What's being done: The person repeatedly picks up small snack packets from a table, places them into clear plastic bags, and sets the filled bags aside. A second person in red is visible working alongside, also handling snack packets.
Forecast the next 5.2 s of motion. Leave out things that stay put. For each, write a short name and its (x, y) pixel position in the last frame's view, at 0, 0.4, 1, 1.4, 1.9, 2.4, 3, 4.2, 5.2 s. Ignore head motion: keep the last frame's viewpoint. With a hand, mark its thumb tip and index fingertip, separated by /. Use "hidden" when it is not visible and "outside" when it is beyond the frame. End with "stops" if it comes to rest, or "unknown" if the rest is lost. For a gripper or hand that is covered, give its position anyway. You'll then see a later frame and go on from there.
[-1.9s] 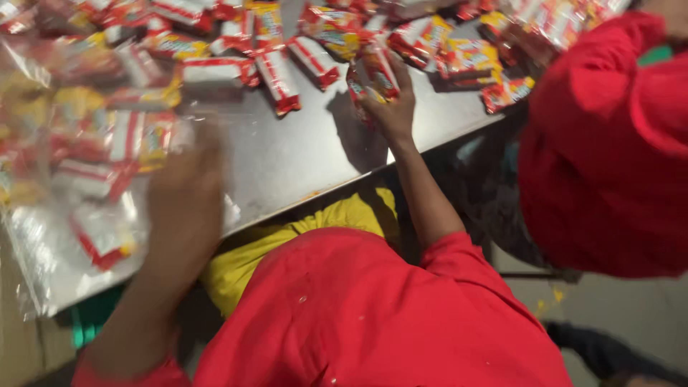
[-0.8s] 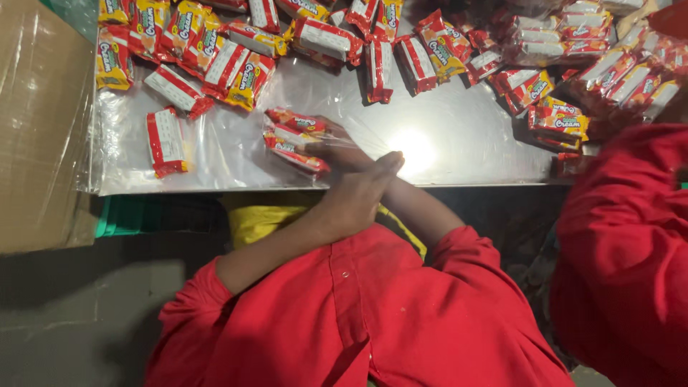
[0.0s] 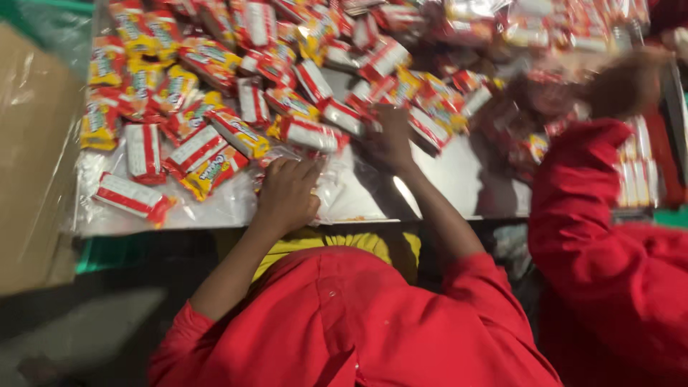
clear plastic bag: (306, 183) (290, 170) (292, 173) (305, 174) (268, 157) (318, 158) (282, 167) (270, 172) (263, 176)
bunch of red snack packets: (274, 172) (257, 163) (248, 160) (284, 173) (240, 175) (302, 180) (272, 186) (269, 189) (238, 195)
bunch of red snack packets: hidden (406, 93) (394, 158) (337, 152) (283, 129) (328, 137) (301, 144) hidden (272, 157)
bunch of red snack packets: hidden hidden hidden hidden hidden hidden hidden (438, 67) (397, 141)
left hand: (313, 197)/(321, 161) (304, 182)/(310, 147) (292, 178)/(302, 152) (285, 176)/(296, 134) (317, 164)/(328, 127) (311, 148)/(293, 113) (277, 183)/(256, 133) (321, 152)/(317, 142) (314, 192)/(321, 182)
right hand: (363, 142)/(366, 123) (406, 119)/(417, 99) (395, 182)/(395, 147) (347, 177)/(350, 159) (298, 161)/(296, 132) (331, 159)/(341, 118) (309, 163)/(314, 131) (410, 88)/(440, 63) (400, 164)/(401, 133)

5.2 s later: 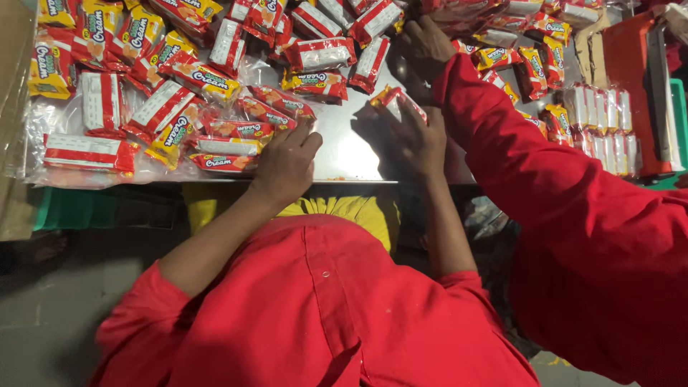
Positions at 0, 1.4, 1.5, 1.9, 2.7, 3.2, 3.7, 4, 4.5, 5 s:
clear plastic bag: (253, 134) (226, 139) (222, 144) (212, 133) (206, 148) (189, 147) (184, 138) (215, 120) (238, 118) (250, 116)
bunch of red snack packets: (224, 154) (188, 152) (194, 154) (216, 141) (233, 136) (221, 142) (201, 139) (214, 136) (209, 144) (209, 139)
bunch of red snack packets: (263, 113) (268, 107) (234, 110) (228, 93) (274, 106) (250, 102) (236, 92) (241, 91) (237, 102) (235, 96)
bunch of red snack packets: (398, 108) (344, 114) (322, 127) (283, 96) (338, 168) (290, 141) (267, 123) (306, 140) (306, 154) (295, 163)
bunch of red snack packets: (320, 54) (320, 54) (320, 54) (320, 54) (320, 54) (320, 54) (320, 54) (306, 51) (353, 109) (326, 124)
red and white snack packet: (370, 63) (370, 63) (370, 63) (370, 63) (370, 63) (370, 63) (370, 63) (370, 63) (397, 85) (390, 139)
left hand: (308, 156)/(316, 146) (258, 127)/(266, 101) (273, 133)/(281, 96) (308, 140)/(323, 92) (303, 178)/(315, 136) (313, 186)/(312, 129) (316, 162)/(311, 138) (314, 154)/(320, 122) (307, 162)/(315, 112) (304, 153)/(309, 81)
right hand: (398, 133)/(405, 98) (344, 148)/(353, 106) (335, 146)/(340, 121) (309, 147)/(301, 115) (345, 165)/(336, 142) (308, 147)/(302, 131) (303, 155)/(299, 119) (315, 91)/(312, 52) (365, 133)/(371, 89) (343, 148)/(343, 120)

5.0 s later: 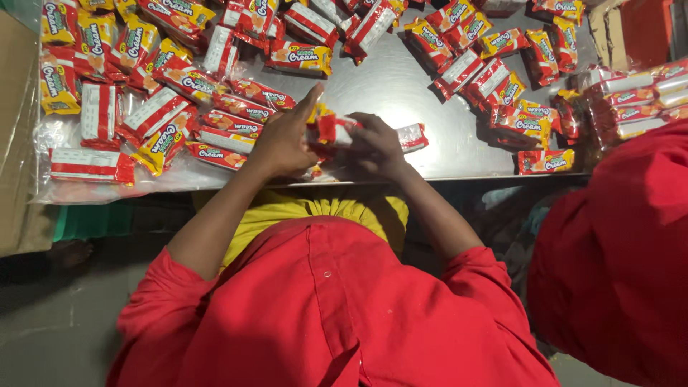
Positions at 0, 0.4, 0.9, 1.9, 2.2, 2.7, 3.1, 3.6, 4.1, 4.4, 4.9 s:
clear plastic bag: (258, 131) (252, 133) (252, 137) (560, 4) outside (560, 25) stops
bunch of red snack packets: (222, 147) (226, 146) (238, 147) hidden hidden hidden hidden hidden hidden hidden hidden
bunch of red snack packets: (306, 169) (295, 164) (293, 151) hidden hidden hidden hidden hidden hidden hidden hidden
bunch of red snack packets: (335, 129) (337, 116) (305, 110) hidden hidden hidden hidden hidden hidden hidden hidden
red and white snack packet: (409, 138) (409, 138) (409, 138) (409, 138) (409, 138) (409, 138) (409, 138) (390, 139) (283, 61) hidden hidden
clear plastic bag: hidden hidden hidden (257, 127) (258, 128) (258, 114) (262, 108) (269, 129) (281, 144) (284, 146) (261, 142)
bunch of red snack packets: hidden hidden hidden hidden hidden hidden hidden hidden (316, 44) (315, 27) (289, 107)
left hand: (314, 158)/(318, 88) (330, 131)/(338, 82) (367, 132)/(374, 117) (275, 161)/(273, 151) (284, 148)/(264, 138) (279, 143)/(263, 127) (264, 137)/(258, 139) (255, 155)/(251, 151) (253, 167)/(264, 137) (266, 165)/(271, 138) (262, 148)/(262, 107)
right hand: (353, 153)/(353, 126) (335, 131)/(332, 104) (349, 119)/(357, 88) (528, 48)/(538, 44) (466, 45)/(480, 41) (273, 121)/(274, 130) (277, 127)/(275, 129) (365, 145)/(383, 116) (289, 78)/(295, 49) (313, 40)/(322, 21) (304, 144)/(314, 102)

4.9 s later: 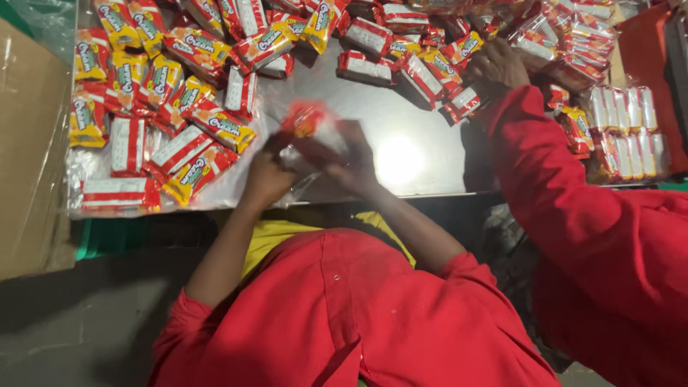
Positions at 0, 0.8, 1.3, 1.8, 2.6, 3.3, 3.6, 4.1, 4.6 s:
clear plastic bag: (288, 161) (289, 144) (303, 154) (296, 149) (304, 125) (315, 122) (321, 119) (312, 111) (316, 107)
bunch of red snack packets: (314, 129) (272, 144) (294, 164) (288, 157) (285, 135) (277, 126) (282, 118) (275, 99) (282, 95)
bunch of red snack packets: (367, 68) (367, 68) (371, 74) (357, 68) (316, 103) (318, 101) (326, 94) (320, 77) (323, 79)
bunch of red snack packets: hidden hidden (426, 87) (426, 87) (426, 87) (398, 102) outside (420, 73) (412, 113)
left hand: (289, 167)/(289, 129) (331, 173)/(347, 139) (303, 165)/(312, 139) (299, 158)/(309, 131) (352, 164)/(372, 123) (326, 152)/(343, 118) (327, 146)/(345, 113) (321, 134)/(338, 102) (322, 135)/(336, 99)
right hand: (328, 162)/(338, 123) (287, 155)/(286, 118) (356, 92)/(364, 63) (355, 100)/(363, 58) (306, 117)/(307, 103) (400, 100)/(410, 62) (390, 33)/outside (420, 97)/(428, 58) (421, 140)/(416, 107)

